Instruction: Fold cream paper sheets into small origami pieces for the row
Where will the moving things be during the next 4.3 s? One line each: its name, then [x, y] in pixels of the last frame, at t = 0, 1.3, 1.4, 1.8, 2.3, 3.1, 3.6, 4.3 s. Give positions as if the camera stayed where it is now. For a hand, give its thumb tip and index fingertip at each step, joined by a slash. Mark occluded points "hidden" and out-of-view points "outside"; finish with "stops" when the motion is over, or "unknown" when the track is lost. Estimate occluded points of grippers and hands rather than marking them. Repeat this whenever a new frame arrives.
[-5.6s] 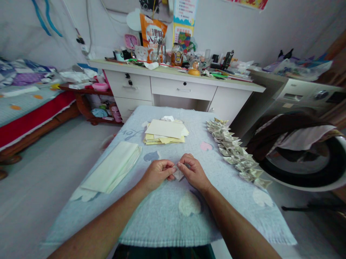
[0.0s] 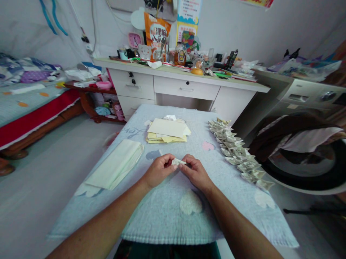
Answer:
left hand: [178, 166]/[177, 166] [177, 163]/[176, 166] [177, 164]/[177, 167] [177, 163]/[176, 165] [176, 162]/[174, 164] [181, 170]/[178, 165] [179, 167]/[175, 169] [179, 169]/[170, 173]
right hand: [179, 164]/[182, 169] [174, 168]/[178, 173] [175, 168]/[179, 173] [172, 172]/[176, 174] [176, 167]/[179, 170] [181, 162]/[182, 168] [178, 165]/[181, 169] [178, 166]/[182, 171]

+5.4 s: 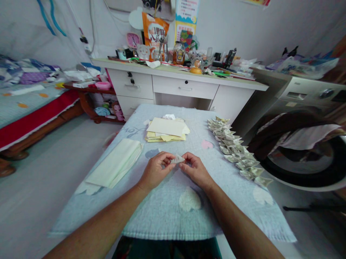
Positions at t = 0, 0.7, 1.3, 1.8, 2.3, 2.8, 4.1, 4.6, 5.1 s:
left hand: [174, 164]/[175, 159] [177, 166]/[177, 159] [175, 162]/[175, 158] [178, 168]/[176, 156] [178, 168]/[176, 164] [178, 165]/[179, 169] [179, 168]/[176, 171] [179, 169]/[176, 172] [177, 165]/[173, 160]

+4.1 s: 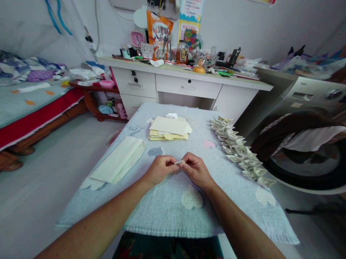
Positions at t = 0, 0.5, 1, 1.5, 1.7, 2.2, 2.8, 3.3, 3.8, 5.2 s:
small folded cream paper piece: [180, 163] [179, 164] [178, 162] [180, 167] [180, 168] stops
left hand: [181, 166]/[178, 170] [182, 167]/[178, 170] [179, 164]/[176, 159] [176, 170]/[180, 164] [176, 172]/[179, 168] [177, 172]/[179, 173] [178, 171]/[179, 174] [178, 171]/[178, 174] [176, 169]/[177, 172] [176, 167]/[175, 170]
right hand: [179, 164]/[182, 167] [180, 163]/[181, 165] [180, 162]/[180, 160] [185, 168]/[183, 165] [186, 172]/[182, 166] [184, 172]/[180, 171] [183, 172]/[181, 173] [182, 173]/[180, 174] [183, 170]/[181, 173] [183, 167]/[182, 170]

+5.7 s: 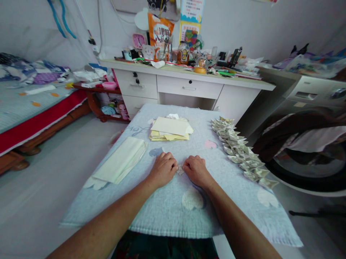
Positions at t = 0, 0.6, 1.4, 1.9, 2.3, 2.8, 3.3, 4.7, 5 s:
left hand: [177, 167]/[176, 170] [179, 169]/[176, 167] [180, 170]/[178, 167] [177, 168]/[177, 167] [176, 168]/[177, 168] [176, 166]/[175, 162] [181, 169]/[182, 164] [179, 167]/[179, 166] [179, 165]/[178, 166]

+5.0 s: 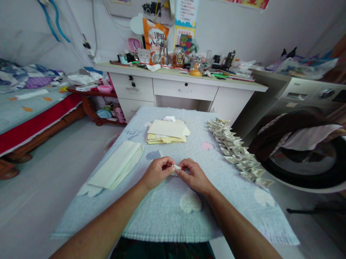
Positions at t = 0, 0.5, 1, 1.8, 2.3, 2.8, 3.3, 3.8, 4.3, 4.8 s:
small folded cream paper piece: [176, 169] [176, 171] [178, 166] [178, 167] [178, 171] [179, 174] [180, 173] [179, 175] [179, 176] [177, 173]
left hand: [176, 168]/[175, 169] [177, 170]/[176, 170] [177, 167]/[173, 168] [175, 169]/[176, 166] [174, 170]/[176, 173] [175, 175]/[176, 177] [177, 177]/[175, 180] [178, 177]/[175, 181] [178, 177]/[177, 181] [175, 174]/[175, 177]
right hand: [176, 171]/[179, 173] [177, 170]/[179, 174] [175, 171]/[178, 173] [178, 168]/[178, 169] [183, 171]/[177, 171] [181, 176]/[178, 175] [182, 180]/[182, 173] [182, 180]/[178, 175] [179, 178]/[177, 178] [179, 174]/[177, 175]

